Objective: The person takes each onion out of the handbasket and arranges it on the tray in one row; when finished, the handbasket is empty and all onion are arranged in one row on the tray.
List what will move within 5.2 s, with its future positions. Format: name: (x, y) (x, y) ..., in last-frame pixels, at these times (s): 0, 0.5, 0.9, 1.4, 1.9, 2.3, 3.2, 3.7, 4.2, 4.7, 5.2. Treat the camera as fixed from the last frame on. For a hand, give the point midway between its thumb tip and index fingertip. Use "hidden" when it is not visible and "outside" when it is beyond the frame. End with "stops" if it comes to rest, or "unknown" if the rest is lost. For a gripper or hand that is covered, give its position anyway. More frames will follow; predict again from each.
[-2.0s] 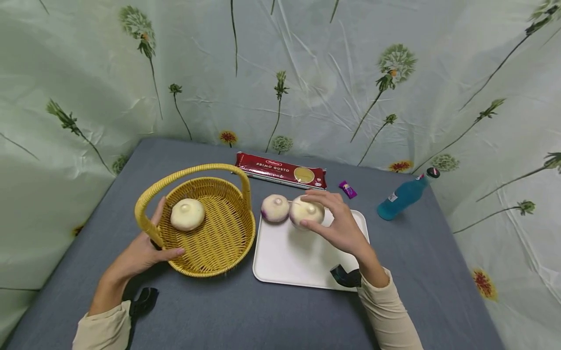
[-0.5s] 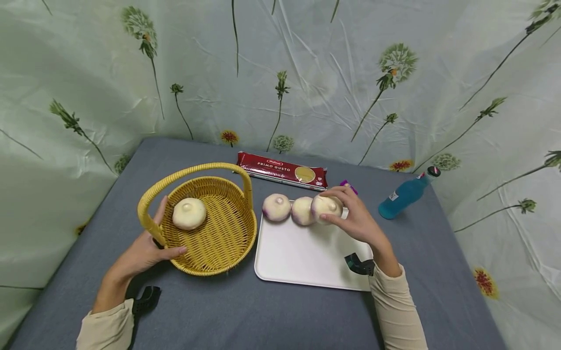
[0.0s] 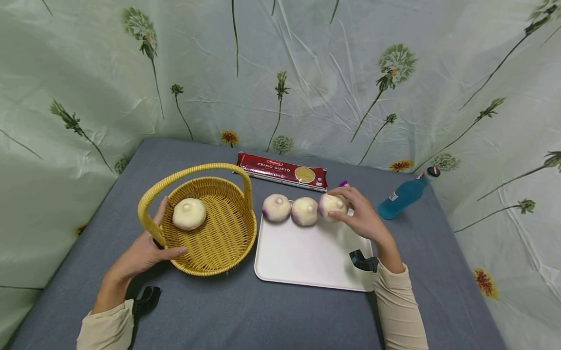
right hand: (326, 205) (330, 205) (331, 208) (329, 210) (328, 211) (327, 212) (329, 210) (319, 207) (307, 207) (290, 209) (259, 228)

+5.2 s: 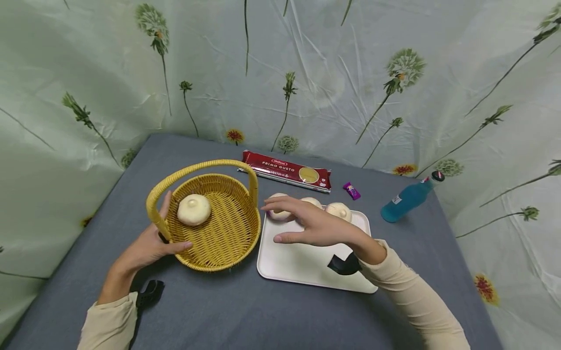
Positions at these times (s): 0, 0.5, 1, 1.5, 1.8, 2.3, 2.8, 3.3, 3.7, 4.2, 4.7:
white and purple onion: (194, 210) (194, 210) (194, 210) (194, 210) (194, 210) (193, 209) (194, 211) (196, 216) (198, 221) (207, 227) (217, 230)
right hand: (265, 225) (226, 219) (199, 209) (187, 196) (185, 200) (181, 206) (179, 212) (182, 218) (185, 223) (192, 229) (204, 232)

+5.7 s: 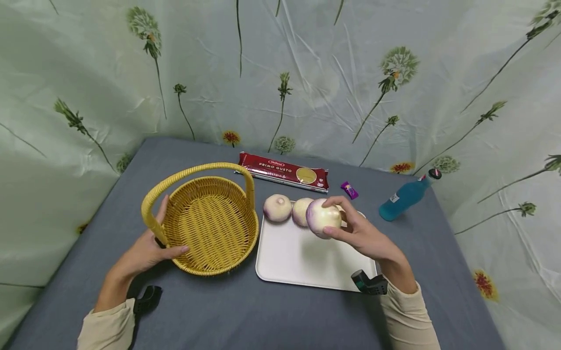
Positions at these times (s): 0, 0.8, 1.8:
white and purple onion: (324, 218) (367, 211) (367, 218)
right hand: (320, 219) (366, 208) (365, 214)

